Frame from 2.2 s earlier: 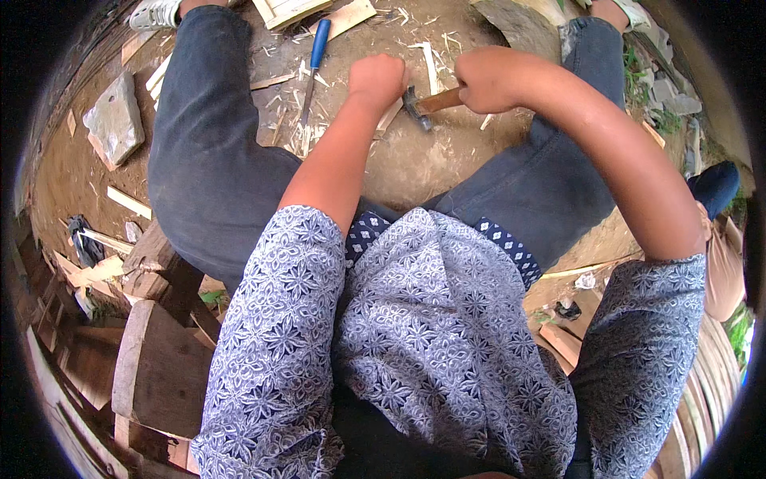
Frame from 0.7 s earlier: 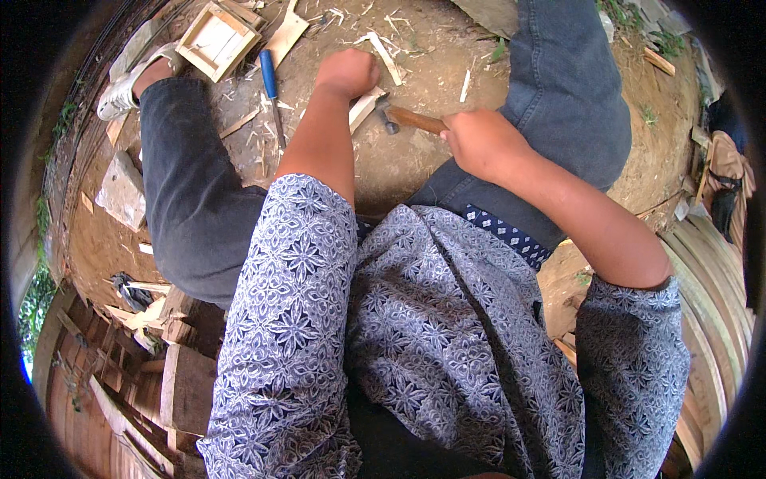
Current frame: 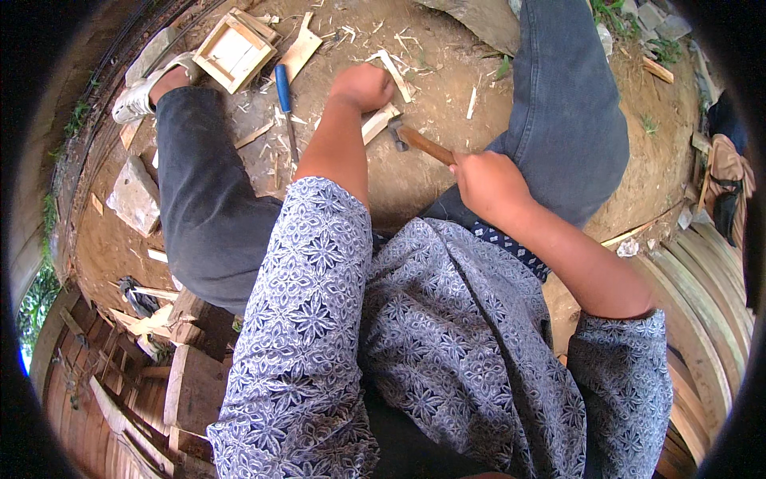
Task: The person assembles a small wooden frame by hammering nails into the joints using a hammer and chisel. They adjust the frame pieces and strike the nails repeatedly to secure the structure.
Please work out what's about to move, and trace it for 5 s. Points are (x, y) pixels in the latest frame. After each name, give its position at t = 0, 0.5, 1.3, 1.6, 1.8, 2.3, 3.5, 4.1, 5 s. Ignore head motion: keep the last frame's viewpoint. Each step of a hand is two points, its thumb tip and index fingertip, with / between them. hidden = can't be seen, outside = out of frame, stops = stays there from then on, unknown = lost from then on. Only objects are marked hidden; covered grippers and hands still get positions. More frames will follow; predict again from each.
claw hammer with wooden handle: (429, 146) (427, 150) (388, 110) (376, 107) (394, 110) (399, 118) (393, 118) (394, 99) (377, 114)
small open square wooden frame: (375, 119) (373, 119) (334, 129) (329, 133) (329, 132) (330, 127) (329, 129) (337, 130) (332, 126)
left hand: (390, 84)/(378, 86) (390, 85)/(381, 85) (351, 75)/(330, 90) (338, 80)/(322, 99) (340, 81)/(324, 100) (338, 83)/(322, 94) (337, 82)/(317, 101) (340, 77)/(328, 100) (325, 78)/(324, 98)
right hand: (457, 169)/(465, 169) (455, 176)/(462, 174) (427, 131)/(424, 125) (415, 133)/(418, 125) (428, 136)/(435, 128) (435, 144)/(437, 135) (428, 152)/(428, 139) (443, 109)/(449, 112) (415, 137)/(419, 131)

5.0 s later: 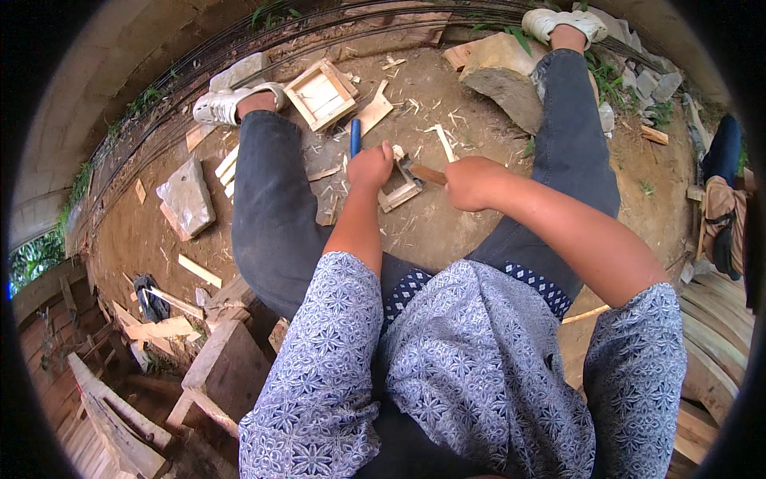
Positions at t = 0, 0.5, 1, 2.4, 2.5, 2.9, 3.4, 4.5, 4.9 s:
claw hammer with wooden handle: (432, 176) (435, 182) (435, 183) (447, 175) (446, 175) (441, 178) (435, 181) (460, 179) (462, 193)
small open square wooden frame: (394, 181) (392, 181) (393, 179) (394, 174) (394, 174) (394, 174) (394, 174) (401, 189) (409, 185)
left hand: (386, 143)/(380, 161) (387, 143)/(381, 160) (390, 141)/(383, 156) (400, 123)/(398, 130) (406, 123)/(407, 132) (397, 122)/(396, 131) (318, 130)/(311, 122) (389, 177)/(397, 165) (405, 171)/(414, 161)
right hand: (460, 197)/(462, 194) (460, 203)/(466, 202) (462, 208)/(464, 205) (467, 209)/(466, 185) (465, 208)/(464, 183) (461, 213)/(458, 188) (453, 210)/(451, 190) (487, 196)/(478, 183) (484, 181)/(478, 185)

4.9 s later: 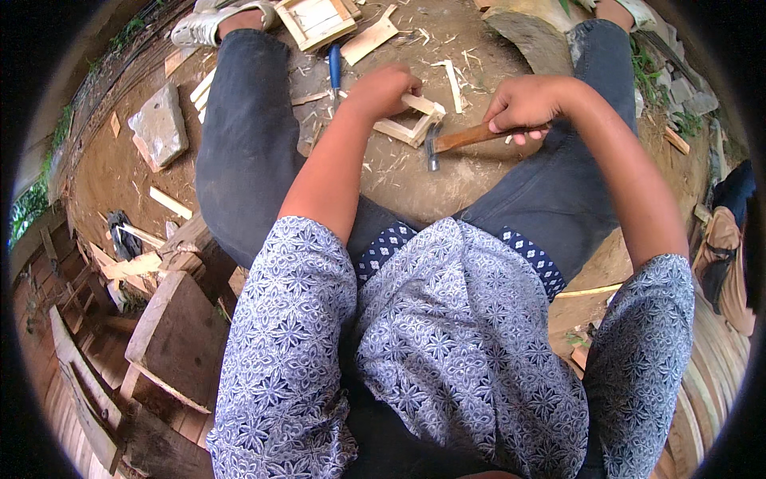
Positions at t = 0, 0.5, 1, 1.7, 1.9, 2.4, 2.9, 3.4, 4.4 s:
claw hammer with wooden handle: (468, 137) (468, 115) (446, 103) (430, 118) (437, 123) (436, 130) (425, 139) (427, 129) (482, 120)
small open square wooden frame: (407, 117) (400, 115) (392, 114) (392, 130) (394, 128) (395, 124) (390, 118) stops
left hand: (403, 103)/(415, 94) (396, 98)/(406, 85) (401, 104)/(386, 85) (399, 77)/(392, 89) (402, 77)/(393, 92) (394, 77)/(385, 80) (376, 76)/(369, 79) (409, 76)/(402, 80) (376, 106)/(373, 90)
right hand: (496, 128)/(487, 131) (496, 109)/(497, 116) (475, 104)/(481, 106) (464, 132)/(472, 138) (466, 142)/(471, 142) (462, 162)/(458, 147) (450, 189)/(449, 156) (450, 178)/(446, 144) (490, 155)/(490, 133)

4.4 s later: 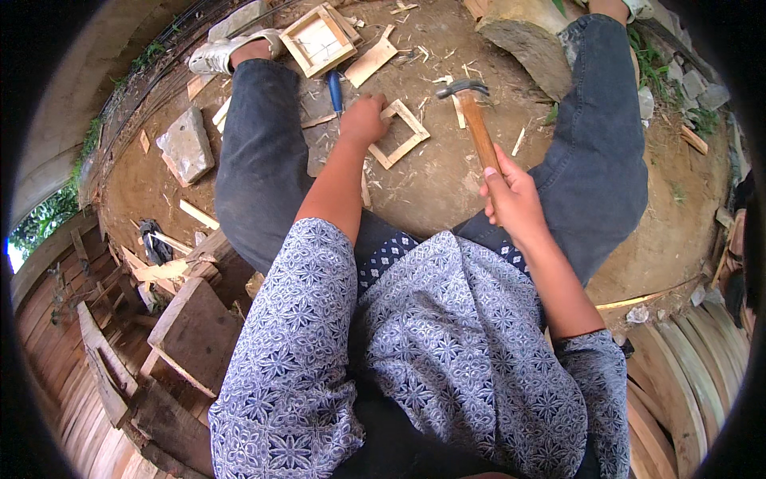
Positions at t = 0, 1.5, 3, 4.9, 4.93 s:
claw hammer with wooden handle: (480, 134) (455, 122) (407, 130) (417, 128) (418, 126)
small open square wooden frame: (396, 133) (410, 124) (414, 140) stops
left hand: (387, 123)/(384, 108) (398, 119)/(378, 95) (401, 99)/(399, 111) (396, 89)/(390, 66) (396, 89)/(390, 66)
right hand: (488, 170)/(491, 146) (481, 125)/(475, 123) (437, 139)/(442, 138) (443, 150)/(449, 147) (444, 143)/(449, 140)

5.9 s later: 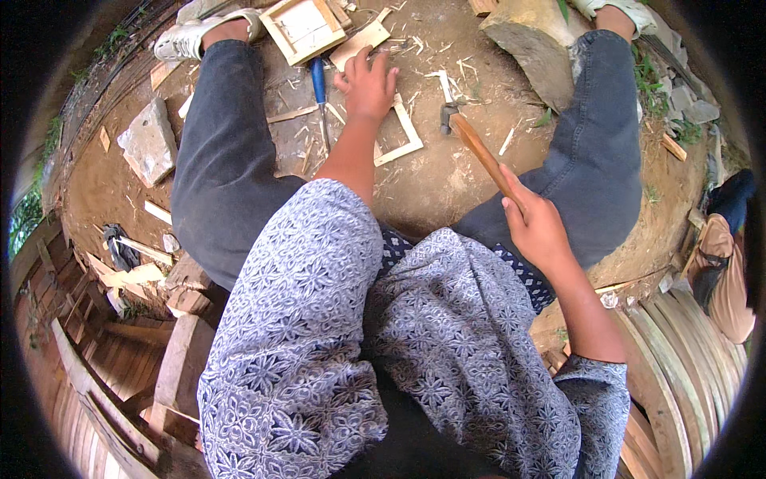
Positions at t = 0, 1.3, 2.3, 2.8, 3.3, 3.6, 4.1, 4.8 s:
claw hammer with wooden handle: (479, 148) (464, 136) (726, 170) (604, 104) (594, 108) stops
small open square wooden frame: (389, 131) (409, 137) stops
thin bent metal nail: hidden (420, 76) (442, 72) (572, 55) (564, 42) (570, 47) stops
left hand: (394, 68)/(386, 55) (426, 72)/(429, 70) (426, 73)/(447, 63) (564, 52)/(568, 48) (554, 40)/(557, 35) (560, 40)/(563, 37) (561, 36)/(561, 30) (557, 43)/(563, 35)
right hand: (507, 201)/(502, 165) (486, 187)/(485, 149) (706, 176)/(697, 158) (599, 127)/(590, 134) (588, 130)/(580, 121) stops

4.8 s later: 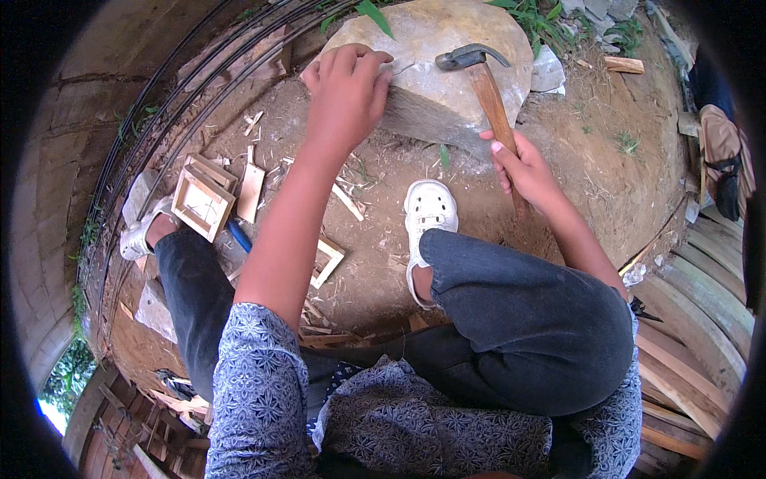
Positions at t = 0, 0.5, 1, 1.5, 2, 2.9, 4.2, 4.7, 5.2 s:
claw hammer with wooden handle: (493, 110) (493, 110) (495, 109) (481, 95) (477, 89) (468, 88) (478, 93) (467, 88) (470, 83)
left hand: (387, 77)/(387, 63) (390, 97)/(394, 74) stops

